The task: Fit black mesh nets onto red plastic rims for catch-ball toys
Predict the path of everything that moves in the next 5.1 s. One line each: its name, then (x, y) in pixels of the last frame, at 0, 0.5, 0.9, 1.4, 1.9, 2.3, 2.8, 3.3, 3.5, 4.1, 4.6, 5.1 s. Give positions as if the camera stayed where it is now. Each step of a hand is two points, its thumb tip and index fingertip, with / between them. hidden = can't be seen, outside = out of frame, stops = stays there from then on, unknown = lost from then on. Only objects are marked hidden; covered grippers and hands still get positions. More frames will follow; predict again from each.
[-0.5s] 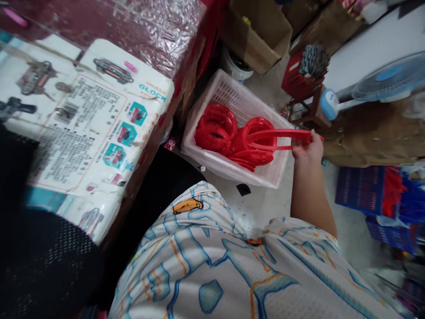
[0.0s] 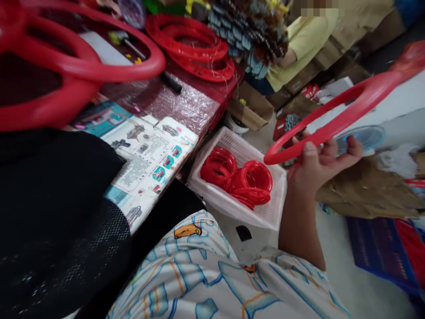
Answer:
red plastic rim: (335, 117) hidden hidden hidden hidden outside outside outside outside outside outside outside

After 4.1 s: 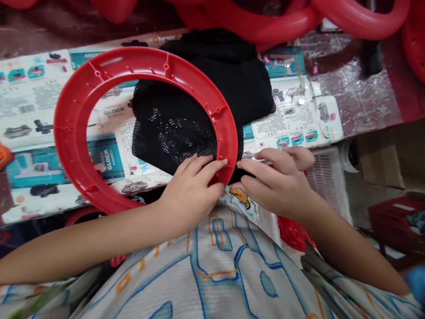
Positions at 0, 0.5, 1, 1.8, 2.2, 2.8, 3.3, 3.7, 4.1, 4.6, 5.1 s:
red plastic rim: (146, 133) (138, 128) (144, 133) (141, 129) (141, 126) (137, 126) (140, 138) (142, 138) (141, 135) (143, 137) (141, 129)
left hand: (218, 187)/(218, 186) (210, 180)/(214, 179) (211, 181)/(213, 159) (216, 178)/(211, 184) (214, 177)/(211, 184) (209, 177)/(204, 185) (211, 188)/(208, 186) (217, 182)/(222, 171) (218, 176)/(222, 169) (222, 172)/(229, 168) (131, 221)/(139, 222)
right hand: (240, 177)/(248, 182) (230, 173)/(223, 172) (222, 178)/(223, 179) (217, 170)/(216, 174) (217, 168)/(220, 170) (214, 171)/(218, 173) (215, 180)/(222, 184) (221, 178)/(224, 183) (219, 165)/(223, 166) (219, 158)/(216, 152) (225, 154)/(210, 154)

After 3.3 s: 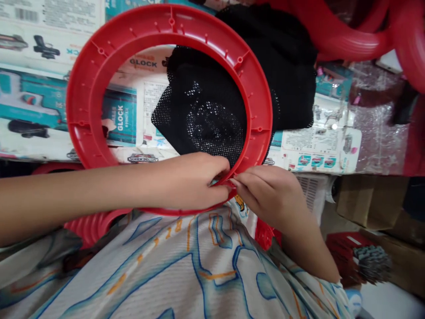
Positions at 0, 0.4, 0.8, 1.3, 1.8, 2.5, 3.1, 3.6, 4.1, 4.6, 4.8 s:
red plastic rim: (169, 110) (173, 111) (173, 107) (173, 110) (172, 100) hidden hidden outside (27, 22) (44, 26) (40, 33)
thin copper wire: hidden hidden hidden hidden hidden hidden hidden (244, 128) (269, 135) (303, 109) (310, 93)
left hand: (230, 188)/(223, 184) (240, 184)/(243, 174) (239, 178)/(243, 172) (245, 175)/(248, 172) (131, 196)/(139, 200) (252, 128)/(239, 67) (250, 150)/(260, 82) (229, 125)/(227, 84) (218, 125)/(220, 91) (211, 117)/(208, 88) (214, 119)/(209, 87)
right hand: (236, 181)/(237, 185) (243, 181)/(240, 186) (246, 168)/(246, 169) (249, 160)/(246, 153) (252, 157)/(236, 152) (229, 165)/(214, 157) (257, 119)/(239, 106) (270, 155)/(245, 142) (336, 159)/(330, 153) outside outside

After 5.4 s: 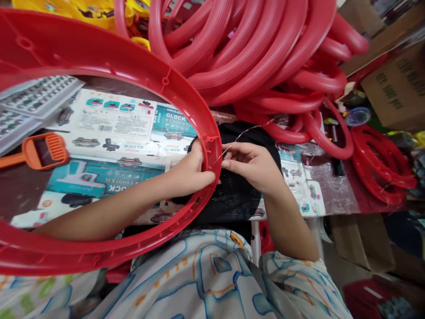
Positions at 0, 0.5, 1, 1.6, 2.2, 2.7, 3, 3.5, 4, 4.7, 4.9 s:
red plastic rim: (83, 144) (84, 151) (92, 142) (147, 200) (114, 164) (117, 160) (117, 156) (132, 187) (118, 169) (123, 164) (131, 168)
thin copper wire: (266, 125) (247, 162) (253, 160) (255, 161) (250, 155) (245, 163) (245, 162) (246, 158) (252, 149) (254, 153) (257, 149)
left hand: (218, 175)/(211, 148) (217, 170)/(211, 146) (217, 180)/(219, 154) (229, 178)/(230, 167) (216, 184)/(218, 159) (219, 188)/(221, 166) (219, 189)/(220, 167) (228, 168)/(219, 173) (218, 180)/(219, 155) (219, 189)/(220, 171) (225, 192)/(226, 173)
right hand: (217, 161)/(217, 147) (218, 164)/(219, 166) (215, 157)/(217, 158) (218, 158)/(221, 163) (217, 160)/(219, 160) (216, 159)/(215, 160) (214, 159)/(215, 159) (208, 156)/(213, 155) (215, 156)/(215, 154) (216, 149)/(216, 150) (218, 150)/(218, 153)

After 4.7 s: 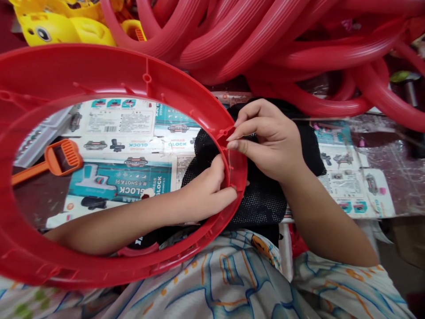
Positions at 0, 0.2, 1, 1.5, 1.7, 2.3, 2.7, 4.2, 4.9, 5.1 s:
red plastic rim: (113, 167) (120, 171) (117, 167) (113, 168) (115, 165) (117, 162) (116, 161) (121, 157) (117, 154) (113, 154)
thin copper wire: (282, 137) (287, 130) (274, 123) (277, 149) (275, 153) (269, 157) (269, 148) (275, 161) (283, 172) (276, 172)
left hand: (236, 189)/(235, 166) (243, 194)/(243, 168) (235, 178)/(233, 182) (232, 177)/(232, 179) (234, 180)/(232, 180) (242, 178)/(238, 179) (241, 170)/(241, 169) (240, 175)/(235, 153) (241, 174)/(232, 151) (238, 174)/(229, 149)
right hand: (225, 138)/(227, 140) (226, 138)/(229, 142) (222, 145)/(225, 144) (226, 165)/(225, 165) (225, 167)/(229, 166) (225, 159)/(227, 159) (221, 158)/(229, 155) (243, 164)/(237, 161) (233, 167)/(237, 170) (233, 173)/(236, 173)

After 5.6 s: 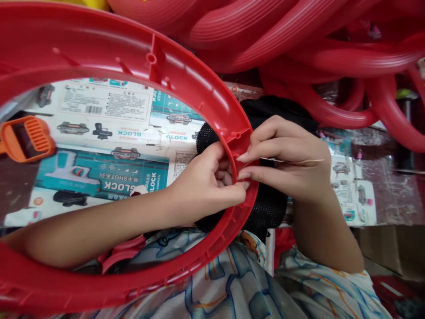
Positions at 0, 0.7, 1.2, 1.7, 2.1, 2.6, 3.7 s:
red plastic rim: (103, 158) (119, 148) (118, 157) (94, 161) (96, 160) (102, 152) (96, 172)
thin copper wire: (299, 161) (308, 172) (314, 173) (306, 181) (301, 196) (303, 158) (248, 149)
left hand: (249, 185)/(248, 158) (248, 192)/(252, 162) (246, 185)/(244, 157) (247, 181)/(242, 152) (249, 187)/(251, 156) (251, 173)/(249, 149) (236, 150)/(235, 148)
right hand: (237, 169)/(239, 160) (244, 164)/(247, 165) (233, 166)/(248, 157) (243, 169)/(240, 169) (245, 171)/(242, 171) (252, 172)/(241, 169) (237, 181)/(228, 171)

